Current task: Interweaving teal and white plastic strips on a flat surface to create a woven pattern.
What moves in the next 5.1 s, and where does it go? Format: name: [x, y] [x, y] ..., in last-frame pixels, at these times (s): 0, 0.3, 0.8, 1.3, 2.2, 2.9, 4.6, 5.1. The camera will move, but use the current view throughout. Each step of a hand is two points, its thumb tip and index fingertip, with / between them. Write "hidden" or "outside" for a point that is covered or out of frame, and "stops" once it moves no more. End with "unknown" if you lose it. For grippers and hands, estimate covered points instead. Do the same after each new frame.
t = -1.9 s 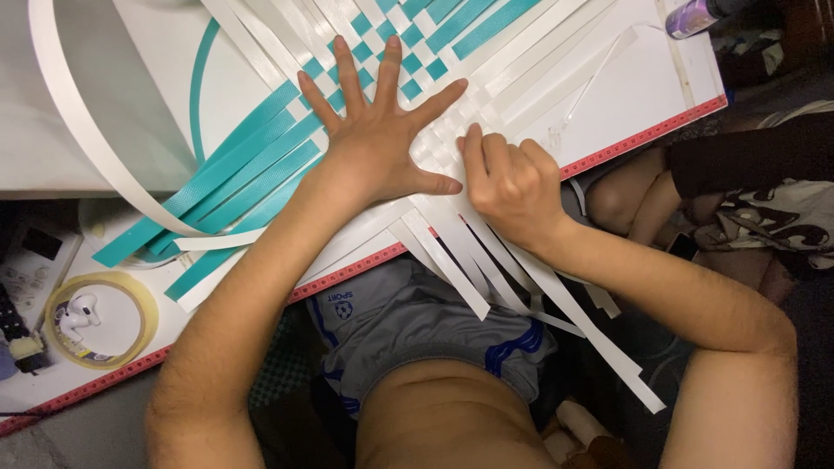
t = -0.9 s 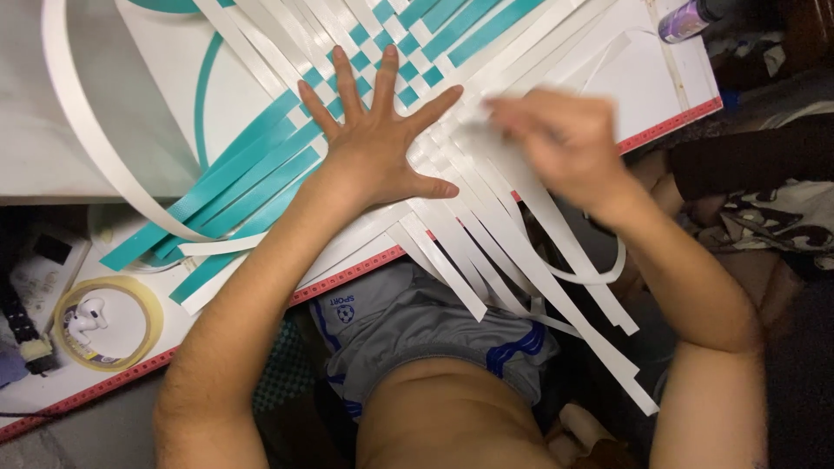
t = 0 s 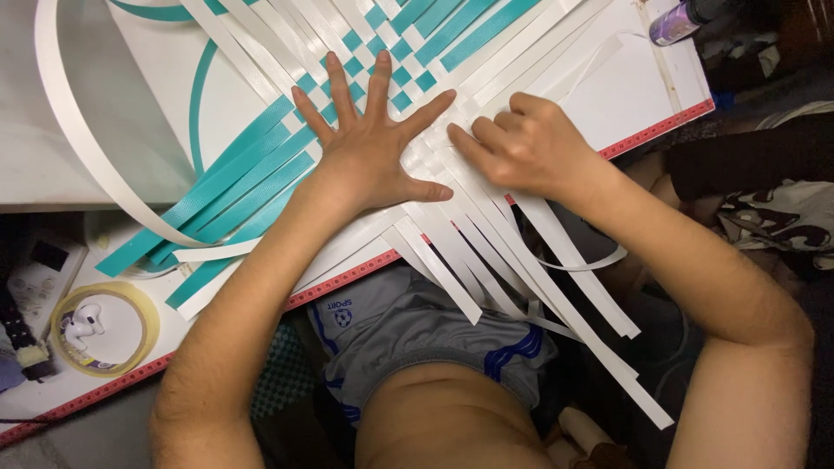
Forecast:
long curled white plastic strip: [586, 266] [586, 266] [586, 266] [586, 266] [586, 266] [681, 194] [633, 293] [633, 293]
left hand: [452, 196]/[448, 92] [454, 196]/[448, 92] [452, 197]/[447, 94] [452, 199]/[445, 92] [452, 199]/[445, 92] [467, 193]/[452, 92] [465, 187]/[459, 83] [465, 185]/[461, 80]
right hand: [484, 120]/[460, 126] [483, 127]/[461, 126] [485, 141]/[437, 121] [471, 132]/[438, 120] [474, 126]/[455, 125] outside/[826, 83] unknown

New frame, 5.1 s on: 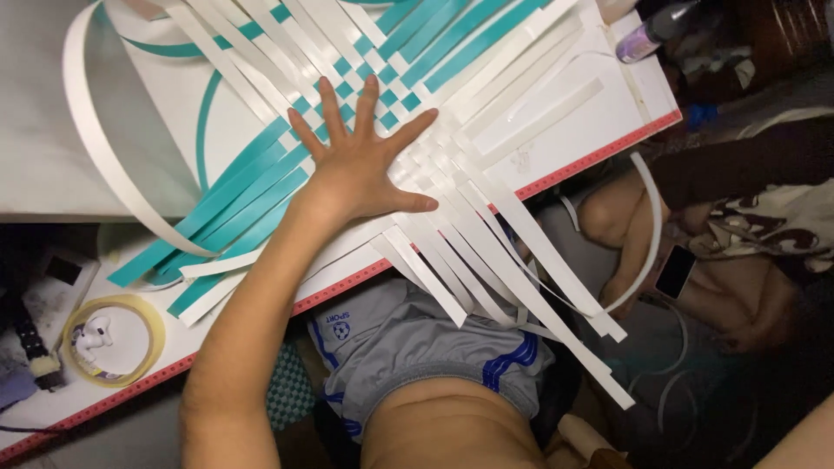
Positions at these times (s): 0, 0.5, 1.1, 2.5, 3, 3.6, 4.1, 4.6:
long curled white plastic strip: [615, 305] [615, 305] [615, 305] [615, 305] [627, 279] [767, 306] outside outside
left hand: [438, 208]/[430, 110] [439, 208]/[432, 106] [441, 209]/[433, 106] [486, 215]/[473, 120] [478, 204]/[458, 110] [473, 208]/[451, 115] [471, 206]/[448, 112] [466, 205]/[444, 110]

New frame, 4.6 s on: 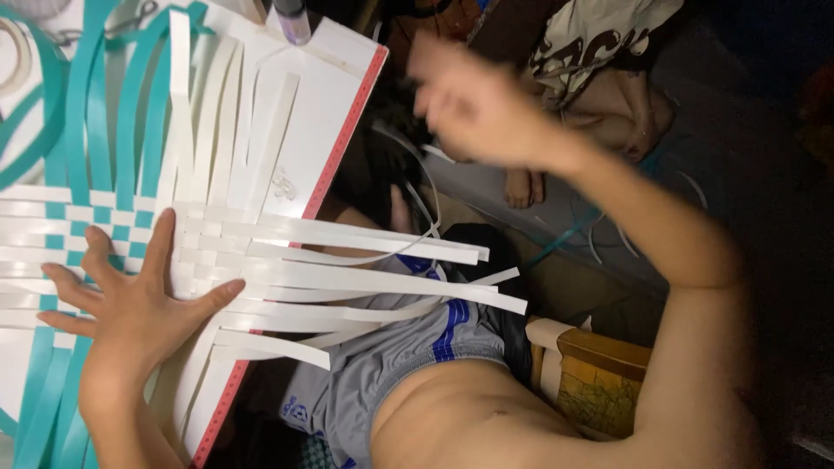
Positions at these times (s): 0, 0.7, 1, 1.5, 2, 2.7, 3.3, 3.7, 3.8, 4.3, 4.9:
long curled white plastic strip: [435, 215] [475, 245] [409, 266] [167, 350] [238, 311] [217, 325] [158, 337] stops
left hand: [242, 280]/[165, 215] [232, 291]/[161, 210] [233, 300]/[160, 217] [227, 299]/[142, 221] [237, 293]/[154, 217] stops
right hand: [440, 108]/[428, 101] [469, 194]/[479, 170] [482, 89]/[461, 90] [220, 220]/[176, 241] [252, 190]/[190, 225] [230, 187]/[182, 224] [208, 204]/[150, 223] [178, 209]/[153, 222] [179, 206]/[146, 227] [176, 210]/[163, 234] [190, 225]/[159, 229]

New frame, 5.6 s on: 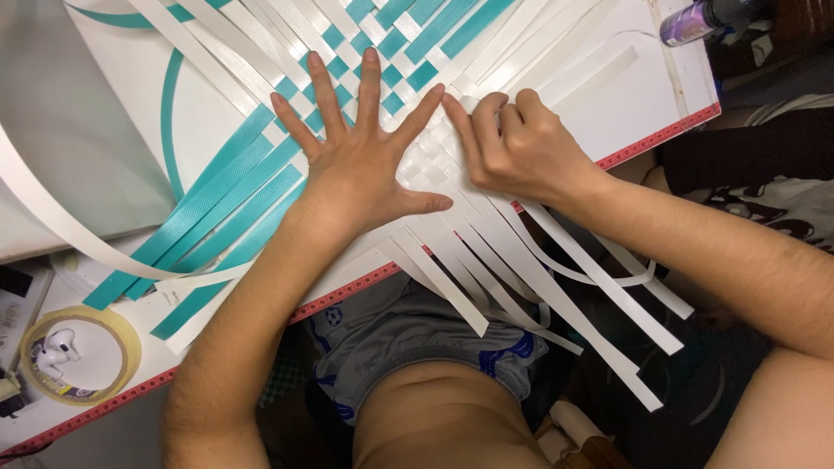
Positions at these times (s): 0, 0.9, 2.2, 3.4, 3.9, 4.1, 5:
left hand: [453, 207]/[438, 83] [455, 208]/[429, 76] [459, 208]/[416, 67] [445, 218]/[400, 115] [448, 219]/[414, 111] [435, 208]/[403, 101] [436, 190]/[410, 79]
right hand: [492, 113]/[439, 88] [450, 119]/[450, 97] [520, 195]/[507, 155] [509, 203]/[481, 167] [771, 234]/[735, 198] [746, 330]/[725, 304] unknown

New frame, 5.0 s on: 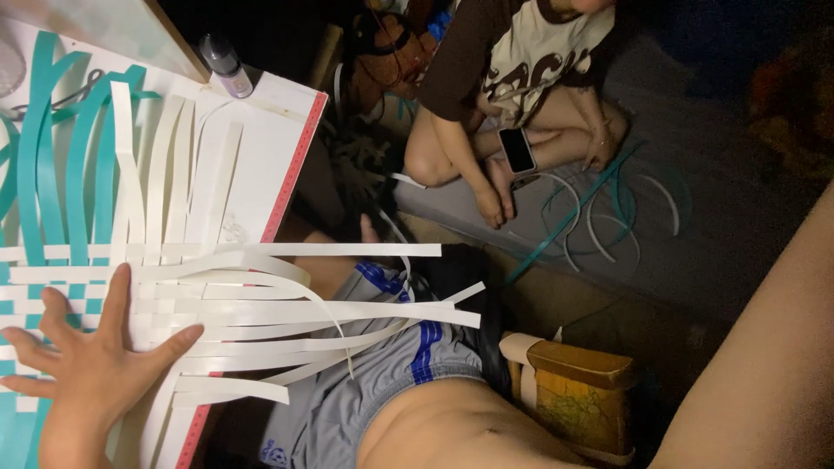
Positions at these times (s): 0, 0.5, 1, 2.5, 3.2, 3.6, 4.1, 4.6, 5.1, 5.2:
white plastic strip: [293, 274] [293, 274] [293, 274] [244, 269] [250, 248] [240, 249] [237, 255] [252, 254] [261, 226] [264, 222]
left hand: [200, 326]/[118, 274] [204, 328]/[128, 272] [209, 321]/[138, 255] [216, 331]/[75, 281] [174, 289]/[64, 277] [122, 287]/[25, 287] [120, 286]/[25, 287] [125, 284]/[48, 274] [123, 283]/[35, 282] [123, 281]/[35, 280]

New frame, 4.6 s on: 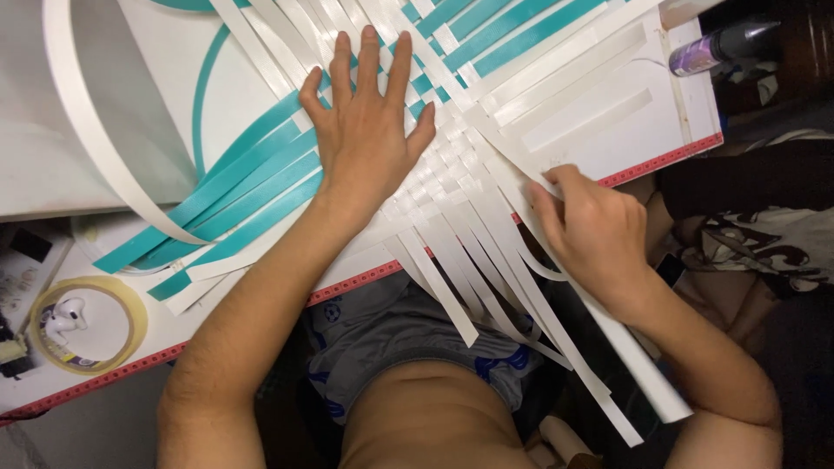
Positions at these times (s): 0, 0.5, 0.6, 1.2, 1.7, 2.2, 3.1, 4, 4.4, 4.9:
white plastic strip: [547, 189] [568, 172] [579, 175] hidden hidden hidden hidden hidden hidden hidden
left hand: [429, 101]/[404, 34] [429, 98]/[392, 31] [430, 96]/[393, 29] [481, 165]/[464, 54] [487, 190]/[478, 85] [487, 186]/[494, 105] [478, 178]/[493, 112] [475, 184]/[481, 110] [477, 185]/[482, 105] [470, 176]/[455, 112]
right hand: [530, 186]/[549, 182] [610, 227]/[609, 231] [646, 244]/[636, 246] [689, 294]/[746, 281] [510, 225]/[513, 194] [503, 217]/[493, 197] [509, 213]/[508, 171] [502, 212]/[502, 176] [516, 159]/[503, 129] [417, 96]/[395, 55]

